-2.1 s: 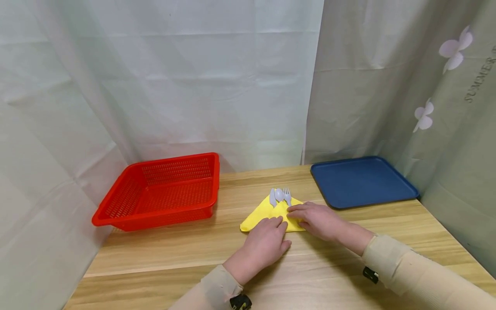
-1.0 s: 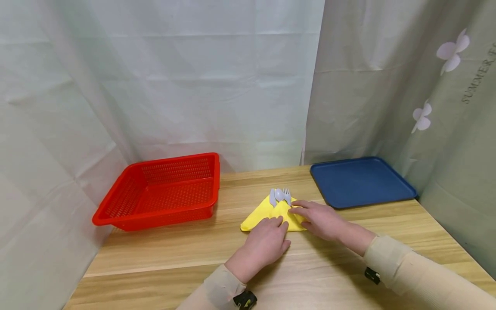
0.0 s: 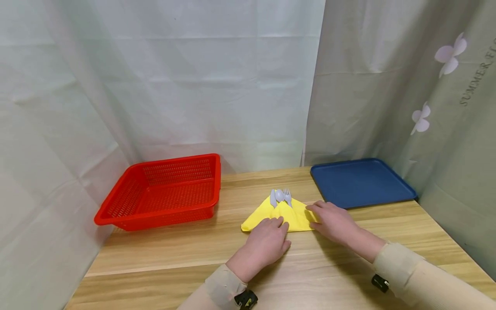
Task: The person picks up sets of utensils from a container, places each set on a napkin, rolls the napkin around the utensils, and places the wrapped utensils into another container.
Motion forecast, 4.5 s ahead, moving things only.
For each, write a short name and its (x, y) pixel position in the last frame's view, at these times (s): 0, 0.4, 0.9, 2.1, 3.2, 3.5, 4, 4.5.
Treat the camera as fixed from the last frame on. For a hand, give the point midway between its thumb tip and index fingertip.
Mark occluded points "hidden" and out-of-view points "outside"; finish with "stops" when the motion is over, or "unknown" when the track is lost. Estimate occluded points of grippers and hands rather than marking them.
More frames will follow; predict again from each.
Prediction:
right hand: (301, 218) (304, 219) (305, 219) (309, 225) (310, 226) (310, 226) (308, 227) (303, 224)

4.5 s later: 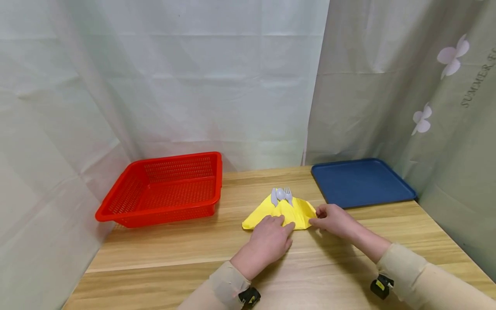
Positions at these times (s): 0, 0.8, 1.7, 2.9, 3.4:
left hand: (284, 234) (284, 234) (283, 237) (277, 241) (270, 226)
right hand: (304, 223) (297, 220) (284, 223) stops

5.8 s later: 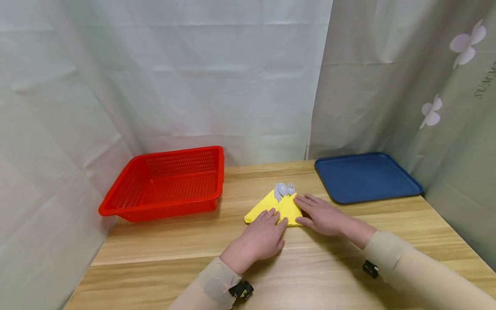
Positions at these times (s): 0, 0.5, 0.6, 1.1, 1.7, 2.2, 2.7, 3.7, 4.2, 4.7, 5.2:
right hand: (287, 210) (286, 211) (285, 212) (286, 223) (285, 232) (283, 234) stops

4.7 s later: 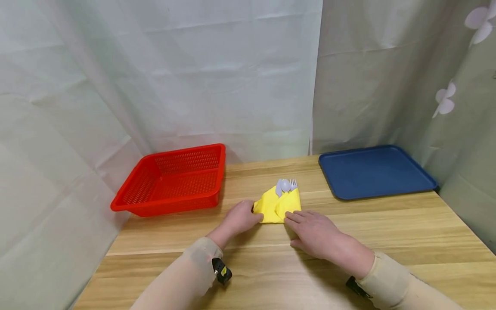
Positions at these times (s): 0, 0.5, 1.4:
left hand: (251, 215) (259, 215) (271, 214)

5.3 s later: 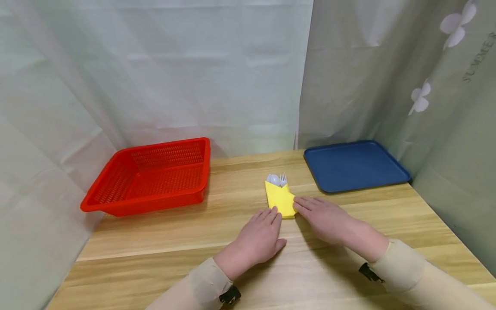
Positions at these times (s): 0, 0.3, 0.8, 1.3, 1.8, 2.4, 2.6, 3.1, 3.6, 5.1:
left hand: (275, 228) (275, 228) (272, 228) (271, 231) (264, 215) (259, 203) (260, 205) (263, 206) (267, 204) (271, 200)
right hand: (292, 212) (284, 214) (285, 218) stops

